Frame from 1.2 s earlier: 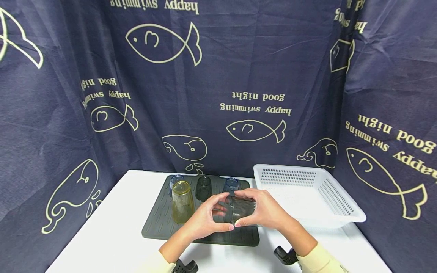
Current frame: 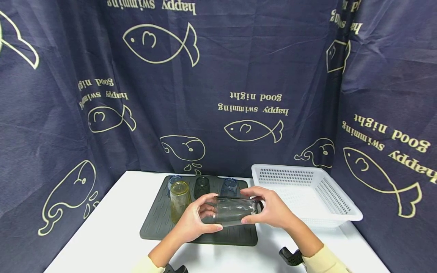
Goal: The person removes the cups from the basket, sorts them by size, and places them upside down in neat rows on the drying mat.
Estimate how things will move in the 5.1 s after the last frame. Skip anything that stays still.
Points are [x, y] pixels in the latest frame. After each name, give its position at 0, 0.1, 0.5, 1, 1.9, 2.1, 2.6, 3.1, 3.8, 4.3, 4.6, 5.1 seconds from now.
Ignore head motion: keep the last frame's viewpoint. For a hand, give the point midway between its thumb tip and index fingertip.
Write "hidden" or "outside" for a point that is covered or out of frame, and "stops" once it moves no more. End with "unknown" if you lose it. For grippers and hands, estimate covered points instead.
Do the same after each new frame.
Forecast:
tall smoky gray glass: [238, 211] [236, 211] [232, 211] [230, 213] [230, 203] [229, 200] [229, 197] [229, 194] [228, 197] [227, 199] [226, 202] [222, 204]
left hand: [220, 211] [218, 212] [213, 212] [211, 213] [180, 216] [169, 218] [155, 223] stops
right hand: [241, 208] [243, 208] [246, 209] [244, 212] [244, 203] [244, 200] [242, 196] [240, 193] [235, 189] [231, 189] [227, 191] [220, 194]

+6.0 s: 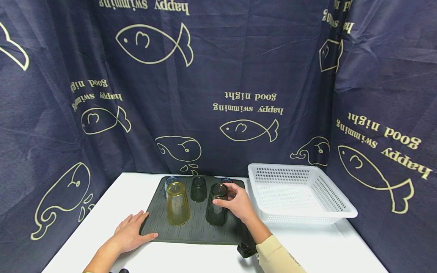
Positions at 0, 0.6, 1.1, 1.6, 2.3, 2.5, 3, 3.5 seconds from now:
left hand: [152, 225] [152, 224] [151, 225] [152, 225] [152, 225] [152, 225] [152, 225] [157, 218]

